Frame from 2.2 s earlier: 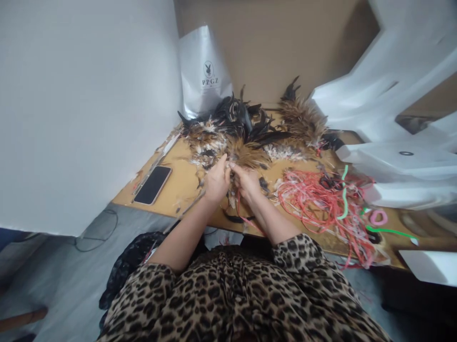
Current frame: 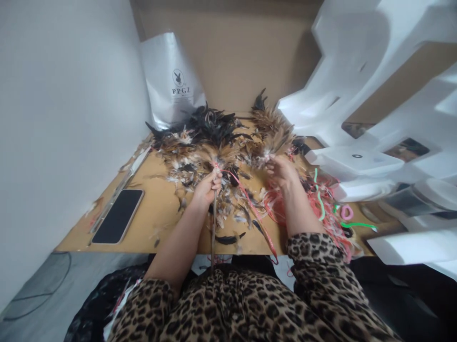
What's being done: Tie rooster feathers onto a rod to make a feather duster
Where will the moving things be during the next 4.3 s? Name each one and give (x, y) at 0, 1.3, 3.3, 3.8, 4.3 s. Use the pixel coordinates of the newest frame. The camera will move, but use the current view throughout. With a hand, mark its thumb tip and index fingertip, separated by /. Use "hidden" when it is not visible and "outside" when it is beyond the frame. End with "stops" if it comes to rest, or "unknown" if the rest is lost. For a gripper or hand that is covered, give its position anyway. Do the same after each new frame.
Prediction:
feather duster on a rod: (218, 158) (220, 162) (202, 211) (114, 125) (11, 81)
red binding string: (248, 202) (243, 208) (255, 217) (232, 167) (210, 193)
small bunch of brown feathers: (271, 147) (224, 161) hidden hidden hidden
left hand: (218, 171)/(217, 171) (220, 170)/(224, 175) (181, 206)/(187, 203) (129, 158)/(119, 164) (33, 118)/(17, 123)
right hand: (268, 156)/(275, 161) (222, 171)/(229, 174) (218, 184)/(222, 184) (245, 169)/(243, 165) (243, 188)/(234, 184)

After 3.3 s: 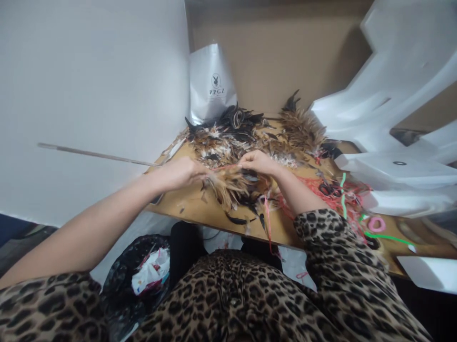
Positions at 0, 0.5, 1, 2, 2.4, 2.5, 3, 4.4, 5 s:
feather duster on a rod: (221, 182) (174, 110) (143, 80) (239, 137) (236, 142) (235, 145) (248, 147) (230, 144) (232, 145)
red binding string: (266, 201) (252, 158) (232, 163) (244, 214) (243, 215) (243, 216) (246, 220) (264, 177) (264, 177)
small bunch of brown feathers: hidden hidden hidden hidden hidden hidden hidden (272, 152) (266, 144)
left hand: (207, 175)/(211, 175) (179, 134)/(173, 136) (143, 100)/(143, 100) (234, 153)/(231, 152) (236, 159)/(233, 159) (236, 162)/(233, 162) (241, 169)/(245, 161) (232, 163)/(230, 163) (234, 160)/(232, 160)
right hand: (238, 167)/(241, 169) (264, 160)/(263, 157) (261, 180)/(253, 175) (236, 148)/(239, 155) (235, 160)/(237, 164) (236, 163)/(237, 167) (240, 160)/(242, 165) (268, 165)/(267, 165) (269, 149)/(272, 151)

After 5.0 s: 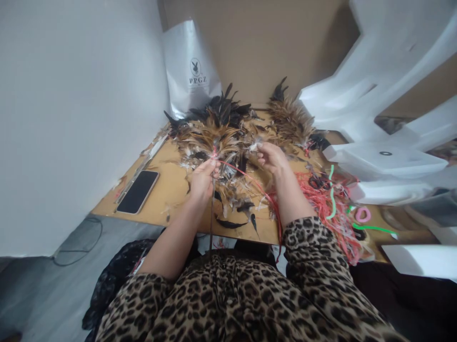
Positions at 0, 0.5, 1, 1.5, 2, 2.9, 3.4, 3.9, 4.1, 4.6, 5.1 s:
feather duster on a rod: (216, 143) (220, 142) (225, 145) (225, 146) (222, 145) (225, 152) (227, 183) (204, 153) (191, 125) (224, 140) (224, 143)
red binding string: (253, 182) hidden hidden hidden hidden hidden (266, 220) (254, 201) (237, 183) hidden hidden
small bunch of brown feathers: (253, 140) (230, 146) (229, 146) hidden hidden hidden hidden hidden hidden hidden hidden
left hand: (219, 161)/(217, 160) (222, 159)/(221, 156) (222, 161)/(225, 160) (226, 164)/(225, 161) (221, 162)/(221, 161) (214, 166)/(217, 161) (202, 179)/(218, 174) (177, 163)/(177, 155) (182, 151)/(181, 150) (220, 160)/(217, 160) (219, 160)/(216, 161)
right hand: (256, 146)/(260, 148) (227, 156)/(232, 159) (223, 159)/(229, 162) (221, 160)/(228, 165) (222, 158)/(225, 162) (218, 170)/(220, 178) (220, 162)/(221, 165) (234, 155)/(234, 166) (225, 184)/(226, 184) (218, 161)/(223, 167) (219, 162)/(220, 164)

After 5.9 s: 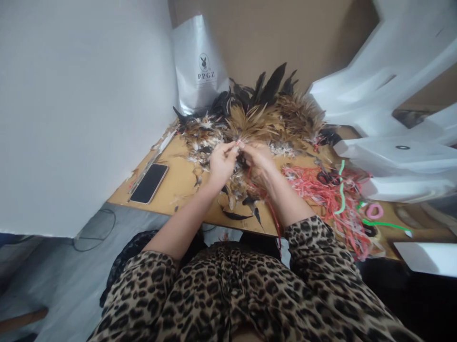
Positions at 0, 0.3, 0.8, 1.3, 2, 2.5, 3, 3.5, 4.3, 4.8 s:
feather duster on a rod: (247, 130) (246, 127) (198, 114) (130, 118) (150, 102) (222, 111) (232, 132) (234, 135) (241, 139) (243, 140)
red binding string: (270, 204) (268, 202) (257, 153) (210, 183) (193, 190) (244, 188) stops
small bunch of brown feathers: hidden hidden hidden hidden hidden hidden (272, 133) (264, 135) (246, 139) (247, 140)
left hand: (239, 147)/(238, 144) (245, 144)/(244, 147) (201, 144)/(198, 144) (143, 154)/(141, 152) (156, 146)/(155, 136) (220, 138)/(222, 134) (231, 149)/(232, 146) (232, 152)/(232, 149) (237, 149)/(239, 153) (240, 153)/(241, 156)
right hand: (238, 142)/(250, 152) (241, 143)/(242, 147) (269, 152)/(263, 157) (233, 194)/(227, 190) (230, 216)/(220, 212) (264, 142)/(263, 141) (266, 145)/(269, 146) unknown

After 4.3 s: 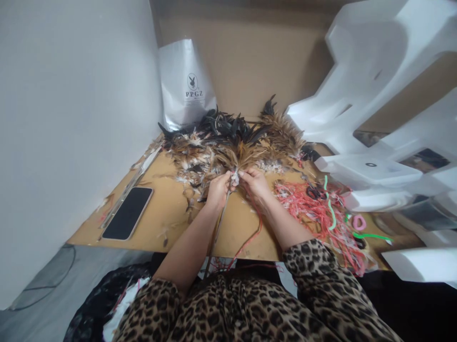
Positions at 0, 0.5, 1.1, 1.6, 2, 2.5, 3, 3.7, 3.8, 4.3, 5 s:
red binding string: (258, 227) (258, 227) (267, 237) (278, 245) (276, 244) (274, 245) (278, 241) (274, 231) (273, 227) (268, 222) (259, 222)
left hand: (234, 172)/(236, 175) (238, 175)/(239, 178) (236, 177)/(236, 177) (236, 181)/(239, 173) (237, 179)/(234, 174) (232, 185)/(234, 178) (238, 181)/(239, 177) (238, 183)/(238, 178) (238, 182)/(238, 177) (236, 178)/(237, 174) (231, 178)/(232, 174)
right hand: (238, 173)/(242, 175) (238, 173)/(241, 174) (235, 178)/(236, 182) (236, 175)/(239, 185) (236, 177)/(241, 182) (232, 179)/(240, 187) (239, 174)/(248, 183) (236, 177)/(244, 183) (237, 175)/(246, 182) (239, 174)/(245, 181) (237, 179)/(237, 185)

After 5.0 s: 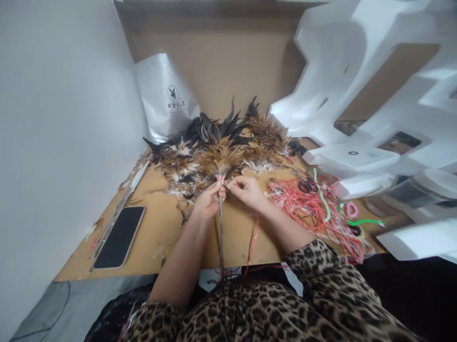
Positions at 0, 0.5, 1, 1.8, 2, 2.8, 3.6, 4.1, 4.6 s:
feather duster on a rod: (221, 164) (224, 166) (223, 167) (226, 171) (227, 171) (223, 166) (235, 209) (195, 184) (131, 164)
red binding string: (253, 228) (256, 225) (256, 225) (254, 222) (255, 223) (258, 231) (276, 233) (260, 222) (246, 223)
small bunch of brown feathers: hidden (269, 152) (258, 158) (233, 171) (232, 172) hidden hidden hidden hidden
left hand: (223, 185)/(223, 181) (225, 186)/(225, 182) (224, 185)/(224, 182) (229, 188)/(227, 184) (229, 187)/(228, 185) (225, 184)/(221, 181) (209, 224)/(223, 211) (181, 214)/(182, 208) (141, 197)/(138, 195)
right hand: (227, 186)/(229, 192) (266, 165)/(265, 168) unknown

